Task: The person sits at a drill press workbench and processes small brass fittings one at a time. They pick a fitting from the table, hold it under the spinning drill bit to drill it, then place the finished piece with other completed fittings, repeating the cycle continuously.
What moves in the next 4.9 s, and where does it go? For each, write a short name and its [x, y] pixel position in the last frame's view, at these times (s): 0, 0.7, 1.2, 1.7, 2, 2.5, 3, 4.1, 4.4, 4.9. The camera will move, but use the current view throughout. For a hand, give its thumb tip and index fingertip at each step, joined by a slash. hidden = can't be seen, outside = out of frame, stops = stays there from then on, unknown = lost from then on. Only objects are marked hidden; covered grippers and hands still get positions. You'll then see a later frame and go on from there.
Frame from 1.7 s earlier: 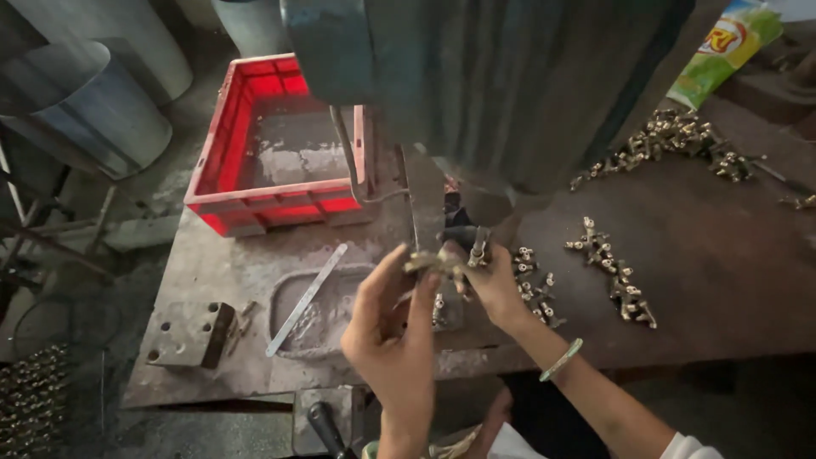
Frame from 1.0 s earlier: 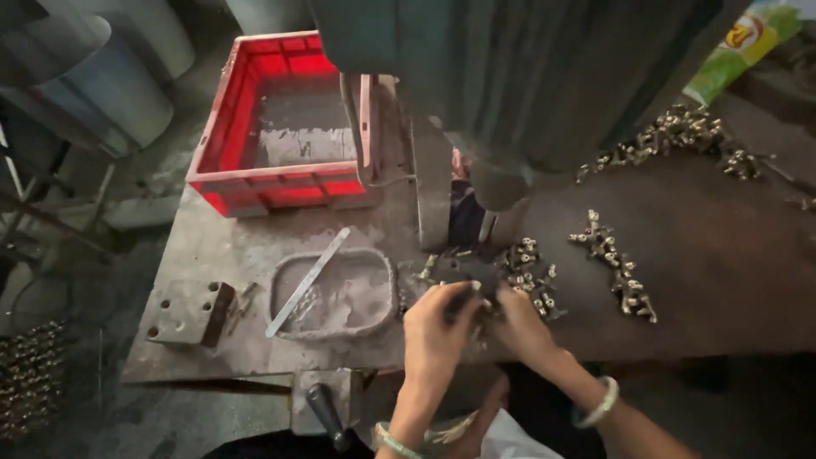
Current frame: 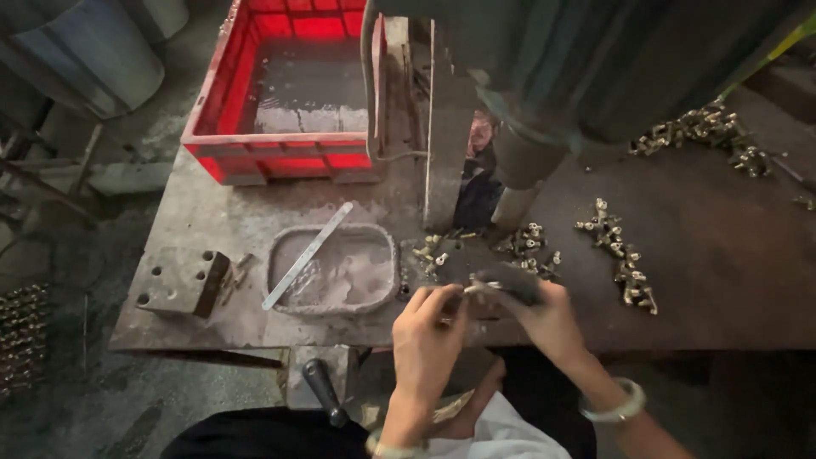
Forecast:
brass T-shaped valve fitting: [481, 288] [543, 355] [546, 388] [549, 411] [551, 401] [555, 409] [553, 411] [545, 408] [515, 339] [529, 320]
tapered brass plug on a dark holder: [454, 301] [518, 366] [507, 402] [515, 414] [512, 409] [510, 412] [510, 417] [496, 416] [374, 318] [383, 279]
left hand: [464, 305]/[458, 288] [510, 389]/[499, 353] [526, 421]/[513, 383] [507, 424]/[496, 387] [502, 427]/[497, 381] [501, 425]/[497, 386] [500, 425]/[491, 400] [489, 429]/[479, 394] [369, 340]/[362, 319] [372, 254]/[367, 245]
right hand: [495, 296]/[491, 275] [560, 356]/[553, 326] [560, 389]/[555, 354] [559, 410]/[559, 378] [564, 405]/[559, 372] [567, 414]/[563, 378] [568, 410]/[562, 377] [563, 407]/[557, 377] [535, 347]/[524, 331] [539, 331]/[522, 320]

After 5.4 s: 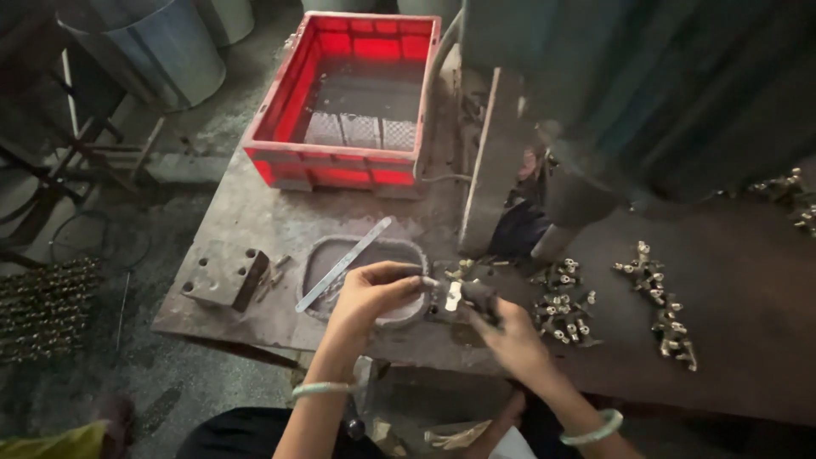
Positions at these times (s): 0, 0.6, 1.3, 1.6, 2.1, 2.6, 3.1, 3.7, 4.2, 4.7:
brass T-shaped valve fitting: [455, 296] [515, 299] [536, 260] [540, 256] [543, 258] [546, 251] [545, 247] [546, 256] stops
left hand: [414, 279]/[420, 272] [517, 316]/[513, 300] [533, 274]/[531, 250] [539, 271]/[535, 247] [538, 272]/[536, 250] [542, 265]/[538, 245] [540, 261]/[538, 242] [541, 270]/[538, 245] [541, 266]/[537, 244] [541, 273]/[538, 250]
right hand: [465, 314]/[465, 295] [529, 346]/[530, 314] [632, 158]/[650, 135] [625, 156]/[643, 133] [627, 219]/[646, 197] [627, 221]/[645, 199] [635, 223]/[654, 200] [641, 222]/[660, 199] stops

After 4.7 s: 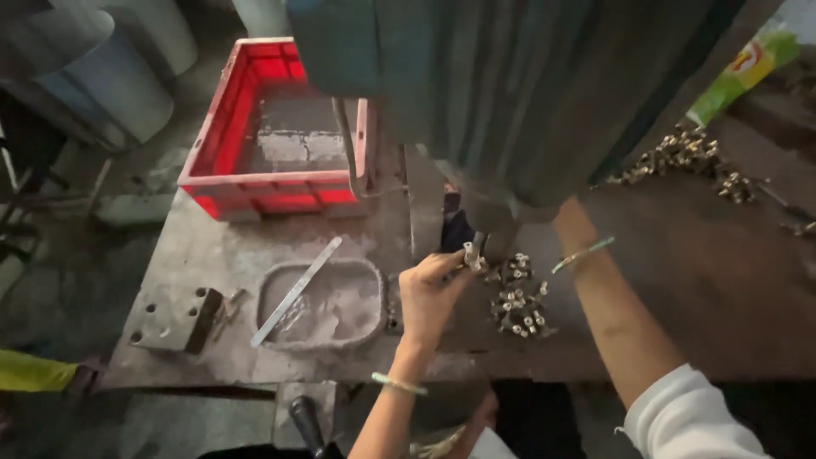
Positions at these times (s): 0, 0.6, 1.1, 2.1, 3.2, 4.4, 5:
brass T-shaped valve fitting: [474, 258] [477, 265] [457, 340] [455, 325] [432, 444] outside outside
tapered brass plug on a dark holder: hidden hidden [437, 349] hidden [479, 443] outside outside
left hand: [471, 273]/[464, 251] [477, 280]/[466, 260] [453, 354]/[449, 331] [439, 341]/[441, 320] [473, 451]/[463, 424] outside outside
right hand: [571, 204]/[583, 178] [542, 144]/[555, 118] [505, 305]/[510, 300] [473, 320]/[469, 316] outside/[512, 381] outside outside

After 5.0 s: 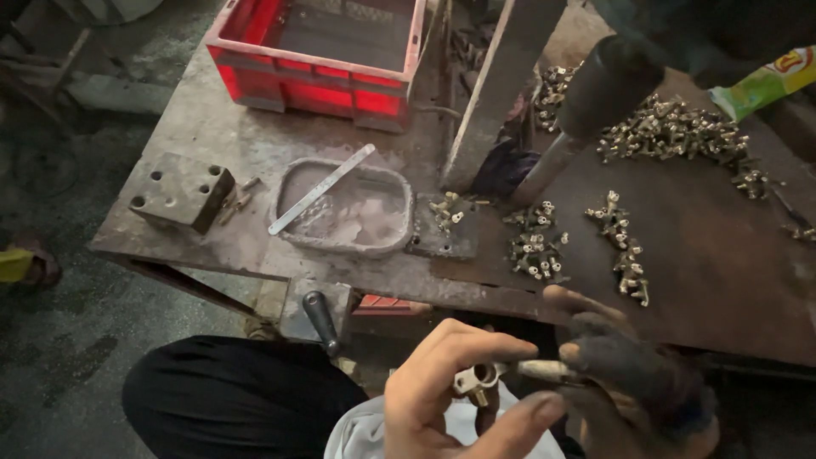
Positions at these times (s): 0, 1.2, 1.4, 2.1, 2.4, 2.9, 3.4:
brass T-shaped valve fitting: [479, 377] [453, 374] [422, 354] [508, 349] [532, 348] [561, 346] [594, 342]
tapered brass plug on a dark holder: [544, 370] [539, 359] [497, 336] hidden hidden hidden hidden
left hand: [553, 402]/[528, 351] [488, 361]/[512, 363] [473, 348]/[471, 339] [233, 233]/[220, 219] [478, 343]/[482, 317] [489, 401]/[486, 377] [357, 328]/[312, 288]
right hand: [562, 385]/[571, 357] [547, 346]/[548, 318] [520, 352]/[525, 311] [510, 338]/[513, 308] [471, 356]/[474, 324] [566, 346]/[543, 340] [611, 339]/[583, 336]

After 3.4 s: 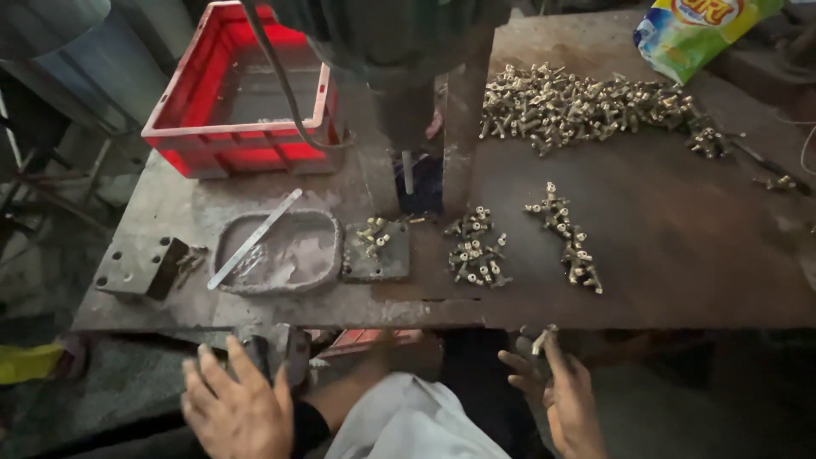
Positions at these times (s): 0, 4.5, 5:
brass T-shaped valve fitting: [541, 342] [610, 161] [608, 188]
right hand: [554, 336]/[533, 337] [616, 167]/[608, 167] [600, 191]/[625, 188]

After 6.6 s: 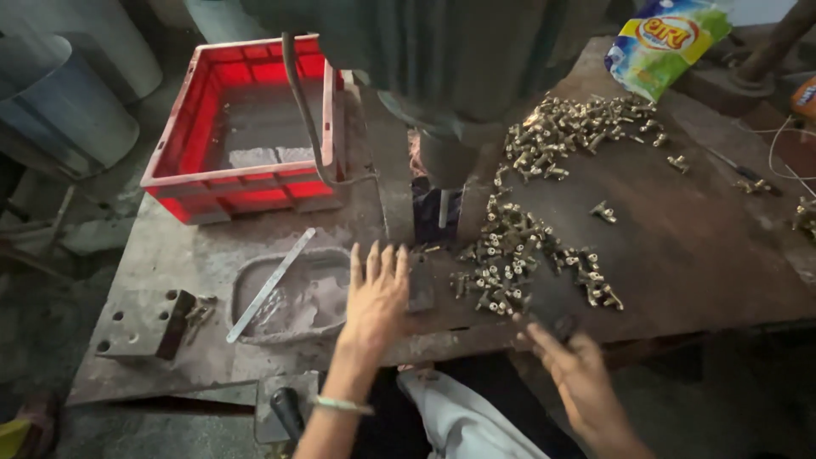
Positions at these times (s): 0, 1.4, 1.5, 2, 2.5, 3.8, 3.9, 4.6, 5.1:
brass T-shaped valve fitting: hidden hidden hidden hidden [455, 309] [461, 351] [461, 370] [472, 311] [427, 307]
left hand: [419, 308]/[403, 238] [438, 247]/[427, 221] [419, 255]/[410, 230] [445, 298]/[441, 261] [470, 318]/[463, 288] [451, 353]/[458, 350] [451, 359]/[461, 364] [450, 319]/[450, 300] [427, 321]/[422, 289]
right hand: [534, 333]/[528, 320] [459, 246]/[452, 236] [461, 245]/[453, 234] [456, 236]/[447, 222] [457, 236]/[446, 231] [453, 238]/[442, 227] [452, 239]/[441, 226] [456, 240]/[442, 225] [458, 232]/[443, 215]

